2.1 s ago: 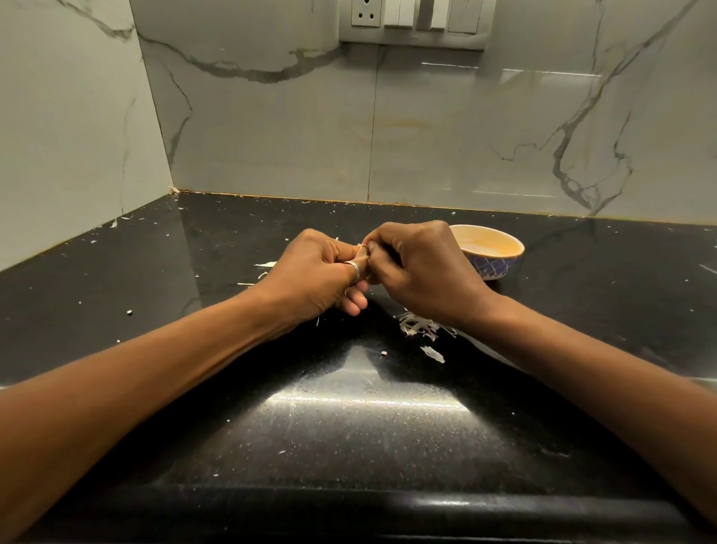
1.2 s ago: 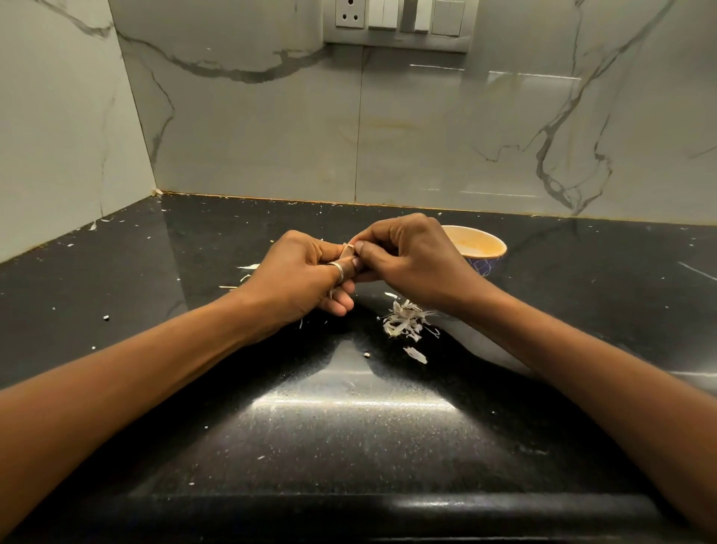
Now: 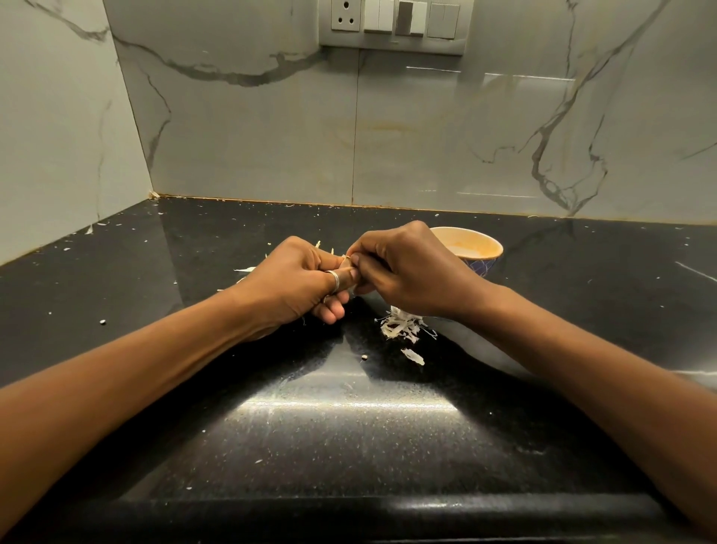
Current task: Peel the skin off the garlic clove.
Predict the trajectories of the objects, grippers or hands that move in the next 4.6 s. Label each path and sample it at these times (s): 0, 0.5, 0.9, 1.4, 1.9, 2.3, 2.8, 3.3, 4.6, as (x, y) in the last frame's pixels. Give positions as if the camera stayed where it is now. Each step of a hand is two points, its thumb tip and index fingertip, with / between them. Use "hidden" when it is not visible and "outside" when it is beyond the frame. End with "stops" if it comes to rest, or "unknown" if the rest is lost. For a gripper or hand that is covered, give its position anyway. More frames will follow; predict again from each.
garlic clove: (345, 264) (343, 264) (344, 260) (346, 241) (354, 242) (359, 229) (353, 239) (357, 244) (362, 230)
left hand: (359, 271)/(352, 297) (350, 268)/(351, 294) (349, 268)/(353, 288) (355, 250)/(364, 260) (357, 253)/(368, 271) (348, 237)/(355, 224) (343, 231)/(350, 235) (351, 239)/(354, 240) (318, 224)/(322, 236)
right hand: (357, 253)/(355, 266) (353, 250)/(351, 263) (354, 249)/(348, 261) (359, 237)/(357, 242) (361, 257)/(345, 236) (358, 242)/(350, 224) (343, 250)/(333, 220) (351, 247)/(353, 208) (363, 247)/(368, 197)

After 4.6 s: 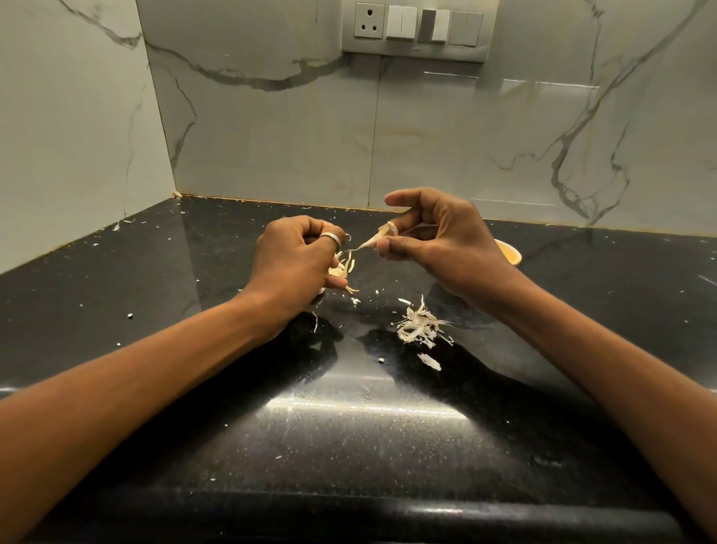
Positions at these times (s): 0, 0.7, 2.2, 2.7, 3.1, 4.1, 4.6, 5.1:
garlic clove: (381, 234) (371, 242) (369, 267) (369, 280) (367, 284) (371, 280) (370, 279) (374, 265)
left hand: (338, 228)/(342, 239) (378, 259)/(378, 224) (381, 272)/(386, 280) (368, 285)/(347, 301) (378, 293)/(361, 300) (375, 293)/(367, 297) (374, 292)/(378, 277) (375, 271)/(379, 269)
right hand: (381, 251)/(388, 202) (384, 246)/(373, 234) (383, 259)/(380, 262) (387, 283)/(404, 291) (385, 280)/(380, 284) (385, 268)/(379, 277) (387, 270)/(381, 277) (386, 250)/(383, 258)

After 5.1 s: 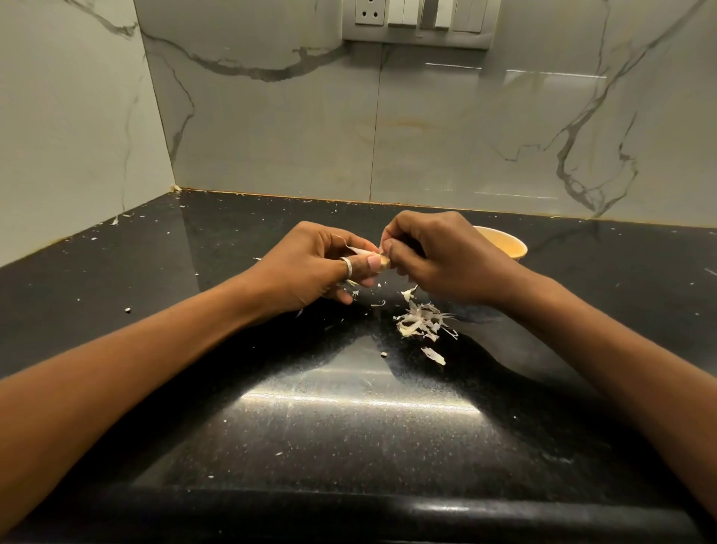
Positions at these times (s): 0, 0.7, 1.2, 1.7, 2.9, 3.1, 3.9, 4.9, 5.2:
garlic clove: (376, 258) (372, 237) (372, 253) (369, 257) (364, 243) (363, 242) (371, 240) (370, 228) (356, 215)
left hand: (377, 264)/(381, 262) (367, 238)/(365, 238) (373, 266)/(382, 269) (371, 266)/(386, 274) (369, 248)/(380, 246) (366, 243)/(373, 252) (377, 238)/(375, 245) (375, 248)/(380, 237) (367, 227)/(371, 217)
right hand: (388, 243)/(385, 251) (386, 236)/(378, 238) (385, 244)/(377, 252) (380, 249)/(373, 260) (381, 242)/(374, 246) (381, 241)/(373, 250) (383, 242)/(384, 253) (390, 233)/(387, 240) (396, 228)/(393, 236)

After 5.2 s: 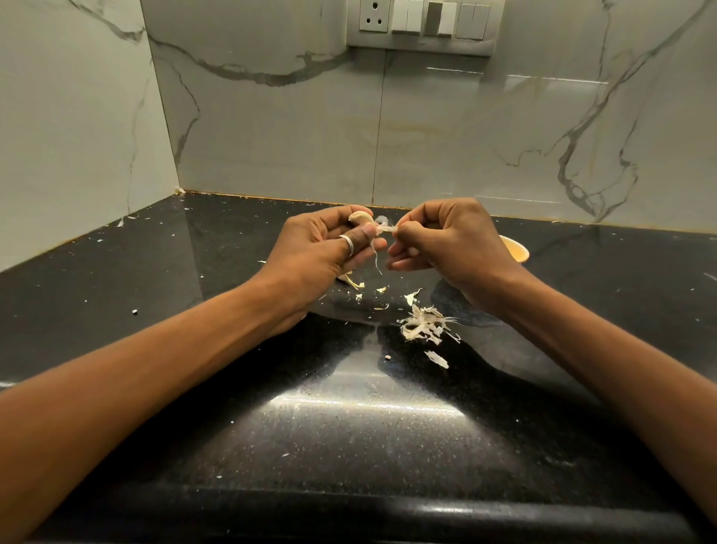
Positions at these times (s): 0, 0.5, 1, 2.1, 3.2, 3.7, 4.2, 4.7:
garlic clove: (361, 219) (343, 213) (362, 220) (380, 222) (376, 236) (371, 238) (376, 232) (390, 222)
left hand: (371, 231)/(375, 221) (353, 221)/(359, 214) (368, 230)/(370, 220) (379, 236)/(372, 230) (364, 239)/(369, 244) (359, 247)/(367, 252) stops
right hand: (399, 232)/(397, 240) (404, 234)/(397, 247) (407, 232)/(402, 255) (382, 240)/(378, 227) (377, 246)/(380, 237) (374, 244)/(377, 238) (376, 252)/(378, 238) (392, 233)/(392, 228)

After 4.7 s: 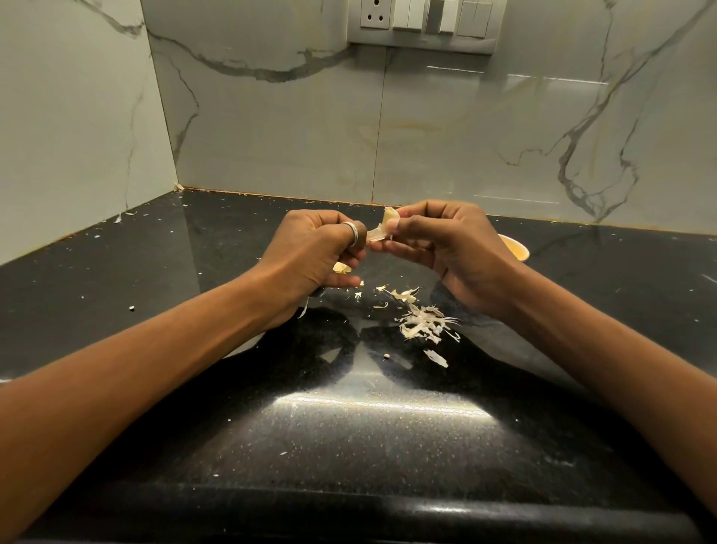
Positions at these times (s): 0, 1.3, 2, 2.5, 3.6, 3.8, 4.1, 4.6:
garlic clove: (390, 220) (414, 203) (391, 219) (400, 216) (390, 223) stops
left hand: (360, 241)/(366, 248) (375, 258)/(375, 268) (390, 231)/(384, 219) (386, 235)/(371, 249) (370, 245)/(383, 249) (374, 247)/(389, 251) (372, 246)/(387, 257) (361, 246)/(370, 257)
right hand: (392, 231)/(392, 226) (417, 198)/(412, 207) (393, 221)/(388, 220) (404, 213)/(398, 212) (404, 225)/(383, 216) (403, 227)/(379, 217) stops

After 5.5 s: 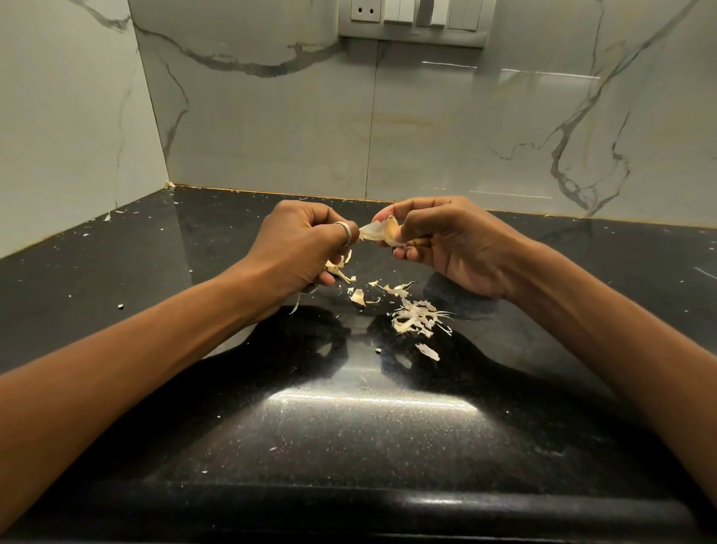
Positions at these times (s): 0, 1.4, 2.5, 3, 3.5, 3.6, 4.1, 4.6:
garlic clove: (391, 231) (405, 228) (398, 238) (411, 227) (410, 227) (410, 226) (412, 218) (389, 226)
papery garlic skin piece: (372, 231) (360, 216) (378, 231) (387, 256) (402, 289) stops
left hand: (351, 230)/(356, 245) (340, 216)/(341, 237) (382, 237)/(374, 241) (390, 260)/(385, 260) (384, 289)/(412, 261) (382, 270)/(405, 246) (360, 275)/(374, 270) (370, 230)/(369, 227)
right hand: (398, 239)/(375, 228) (399, 227)/(384, 224) (390, 233)/(379, 235) (404, 219)/(396, 224) (403, 219)/(394, 224) (404, 218)/(394, 223) (411, 213)/(395, 216) (397, 233)/(382, 218)

